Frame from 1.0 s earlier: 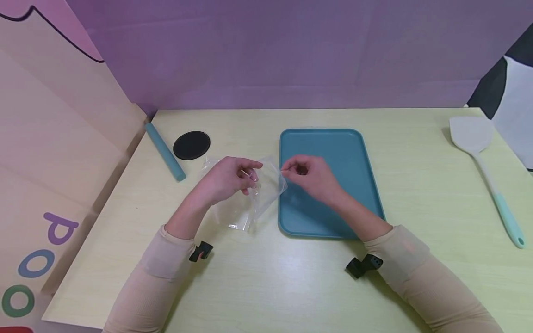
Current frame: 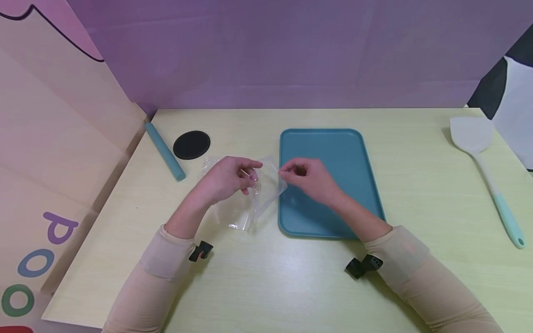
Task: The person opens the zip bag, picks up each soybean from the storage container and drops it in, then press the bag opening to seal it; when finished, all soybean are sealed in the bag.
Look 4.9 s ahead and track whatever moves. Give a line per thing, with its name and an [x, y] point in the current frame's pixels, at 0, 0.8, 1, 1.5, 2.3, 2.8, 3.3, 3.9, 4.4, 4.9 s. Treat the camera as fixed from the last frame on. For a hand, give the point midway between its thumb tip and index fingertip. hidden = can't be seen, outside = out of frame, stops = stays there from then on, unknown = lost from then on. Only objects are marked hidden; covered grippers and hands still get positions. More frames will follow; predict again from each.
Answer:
right hand: [290, 176] [296, 187] [297, 188] [297, 183] [286, 183] [293, 170] [295, 180] [295, 184] [295, 180] [287, 172]

